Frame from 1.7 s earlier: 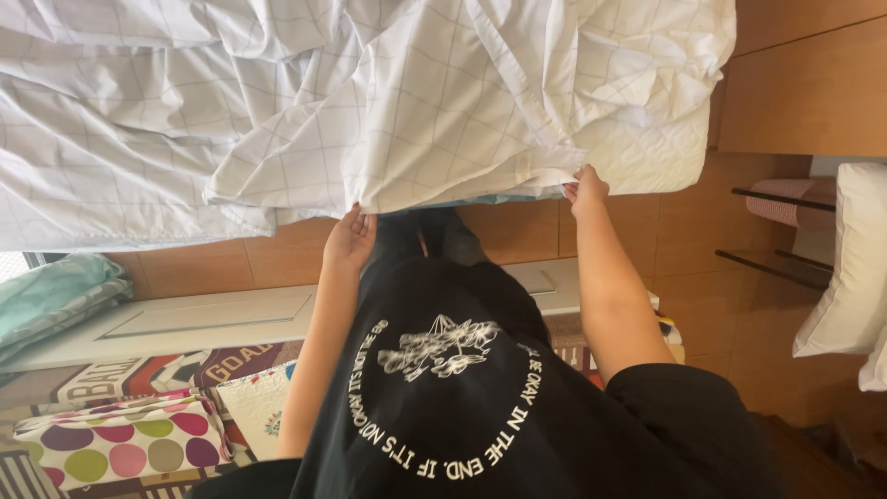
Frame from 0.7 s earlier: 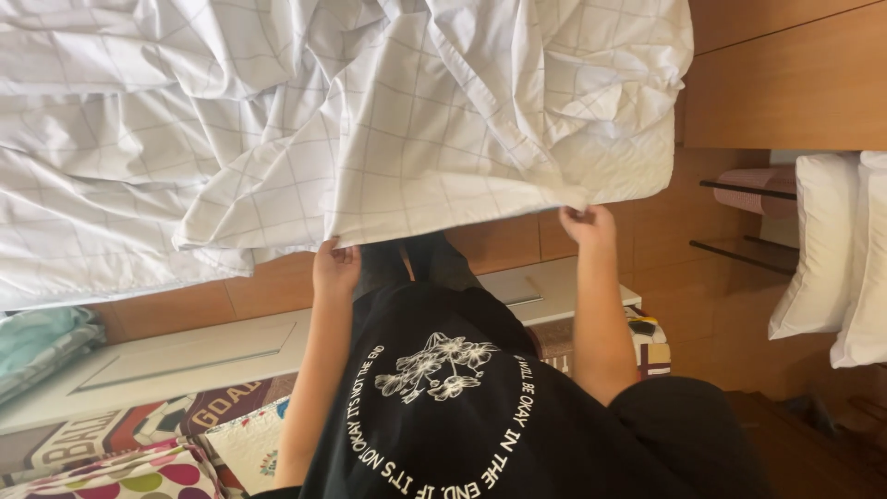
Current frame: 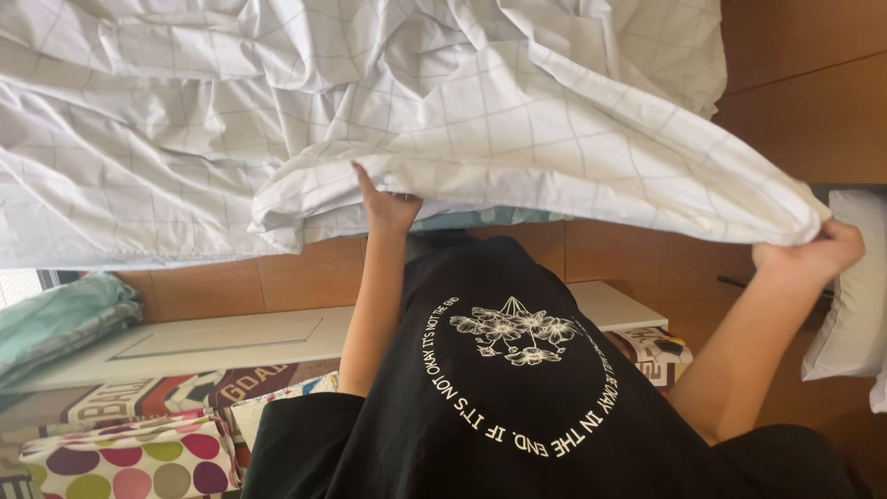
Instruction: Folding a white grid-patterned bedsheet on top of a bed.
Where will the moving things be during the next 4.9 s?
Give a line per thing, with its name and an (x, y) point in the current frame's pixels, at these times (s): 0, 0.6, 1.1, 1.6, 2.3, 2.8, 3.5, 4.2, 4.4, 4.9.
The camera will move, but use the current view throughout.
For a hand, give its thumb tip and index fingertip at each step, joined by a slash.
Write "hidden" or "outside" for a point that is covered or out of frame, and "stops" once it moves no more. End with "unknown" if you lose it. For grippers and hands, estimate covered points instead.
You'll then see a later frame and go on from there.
white grid-patterned bedsheet: (430, 111) (421, 144) (410, 149) (416, 150) (418, 152) (401, 144) (406, 130) (373, 80) (384, 83) (345, 118)
left hand: (356, 169)/(397, 152) (324, 216)/(330, 209) (283, 211)/(292, 210) (293, 210)/(311, 215) (312, 221)/(315, 222) (379, 238)/(384, 238) (347, 257)/(350, 251) (32, 53)/(3, 19) (307, 210)/(317, 227) (305, 233)/(302, 239)
right hand: (829, 215)/(807, 176) (805, 223)/(794, 209) (779, 208)/(772, 200) (783, 209)/(769, 200) (777, 199)/(768, 193) (672, 224)/(662, 221) (685, 228)/(675, 219) outside (685, 180)/(697, 194) (598, 206)/(596, 209)

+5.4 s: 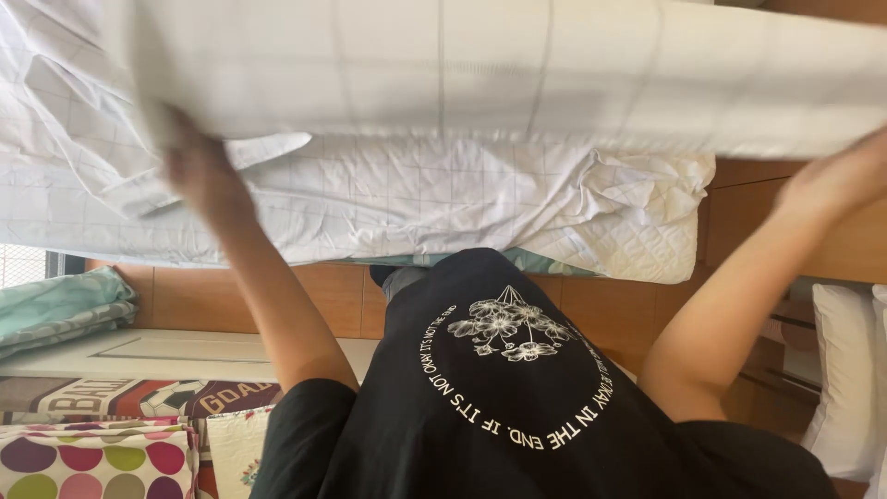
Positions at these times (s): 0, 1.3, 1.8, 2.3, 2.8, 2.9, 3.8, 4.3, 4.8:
white grid-patterned bedsheet: (402, 76) (414, 97) (426, 122) (420, 125) (360, 112) (357, 111) (361, 114) (335, 104) (349, 100)
left hand: (194, 125)/(183, 107) (226, 156)/(215, 143) (340, 248)/(334, 248) (385, 259)/(357, 251) (469, 186)/(427, 130) (453, 179)/(419, 128) (422, 176)/(426, 174) (422, 132)/(422, 129) (451, 170)/(425, 151)
right hand: (844, 133)/(857, 111) (841, 169)/(839, 150) (761, 219)/(763, 212) (794, 154)/(798, 147) (447, 129)/(450, 134) (433, 141)/(439, 148) (428, 172)/(420, 146) (427, 102)/(423, 99) (467, 60)/(469, 57)

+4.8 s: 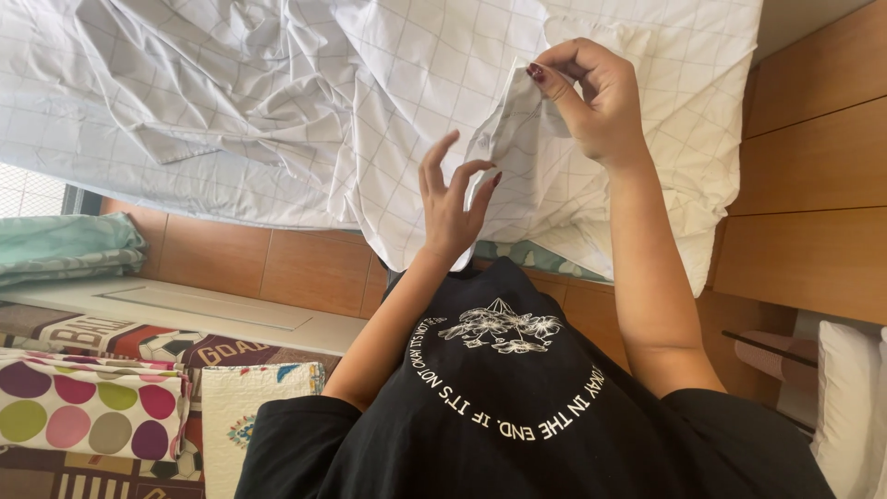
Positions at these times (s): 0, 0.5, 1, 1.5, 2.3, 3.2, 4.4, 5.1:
white grid-patterned bedsheet: (409, 97) (414, 101) (428, 103) (428, 96) (429, 94) (358, 114) (248, 92) (158, 75)
left hand: (493, 179)/(472, 157) (512, 168)/(491, 138) (516, 167)/(520, 153) (537, 170)/(521, 138) (526, 161)/(524, 155) (455, 160)/(441, 141) (322, 189)/(324, 186) (277, 197)/(283, 190)
right hand: (535, 75)/(537, 71) (583, 56)/(585, 52) (623, 43)/(625, 38) (614, 54)/(615, 48) (616, 41)/(614, 26) (466, 119)/(448, 99) (270, 168)/(279, 168) outside

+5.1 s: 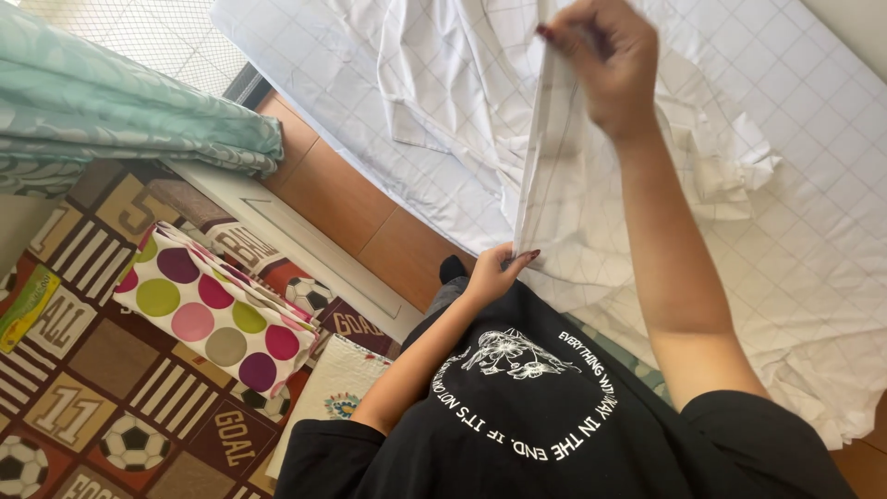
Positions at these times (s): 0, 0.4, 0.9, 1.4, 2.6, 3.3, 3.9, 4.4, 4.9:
white grid-patterned bedsheet: (561, 139) (543, 127) (576, 112) (532, 67) (583, 111) (551, 115) (526, 121) (512, 134) (515, 139)
left hand: (531, 257)/(535, 251) (479, 221)/(482, 223) (450, 190)/(449, 169) (421, 123)/(431, 133) (531, 125)/(533, 131) (445, 127)/(455, 123) (374, 68)/(350, 36) (397, 199)/(369, 176) (390, 194)/(380, 196)

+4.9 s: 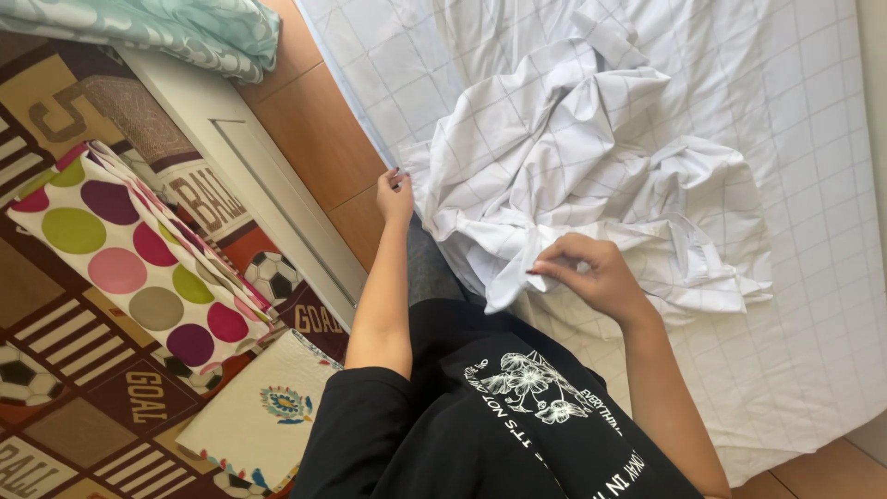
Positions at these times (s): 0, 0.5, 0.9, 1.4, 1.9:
white grid-patterned bedsheet: (575, 180) (589, 196) (582, 193) (678, 249) (706, 275)
left hand: (409, 176)/(396, 172) (420, 152)/(413, 158) (407, 91)/(406, 101) (529, 173)/(540, 162) (567, 206)/(580, 193)
right hand: (538, 271)/(538, 267) (497, 304)/(497, 299) (521, 321)/(520, 310) (554, 201)/(562, 192) (603, 202)/(617, 193)

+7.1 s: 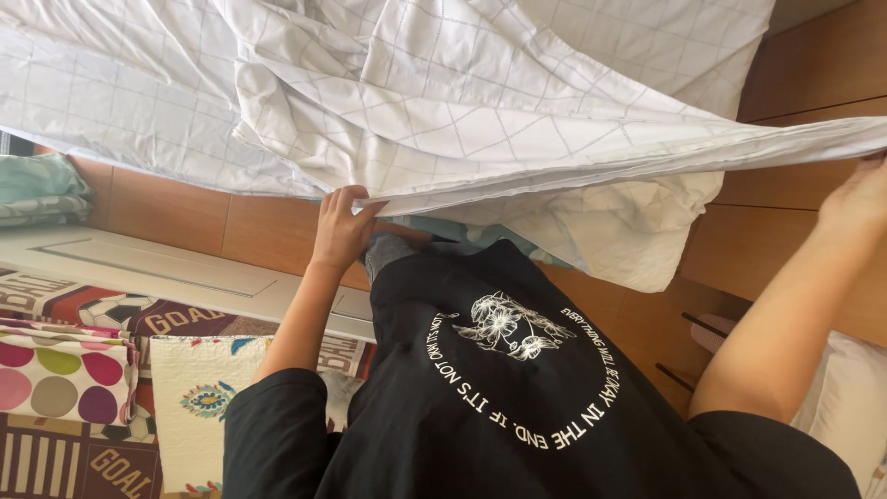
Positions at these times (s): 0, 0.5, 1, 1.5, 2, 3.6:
white grid-patterned bedsheet: (464, 118) (462, 123) (463, 120) (480, 100) (526, 9) (593, 83)
left hand: (372, 215)/(382, 203) (371, 215)/(379, 203) (368, 213)/(376, 206) (285, 124)/(292, 115) outside (293, 27)/(331, 19)
right hand: outside (874, 137)/(868, 130) (883, 127)/(865, 117) (864, 103)/(852, 99) unknown

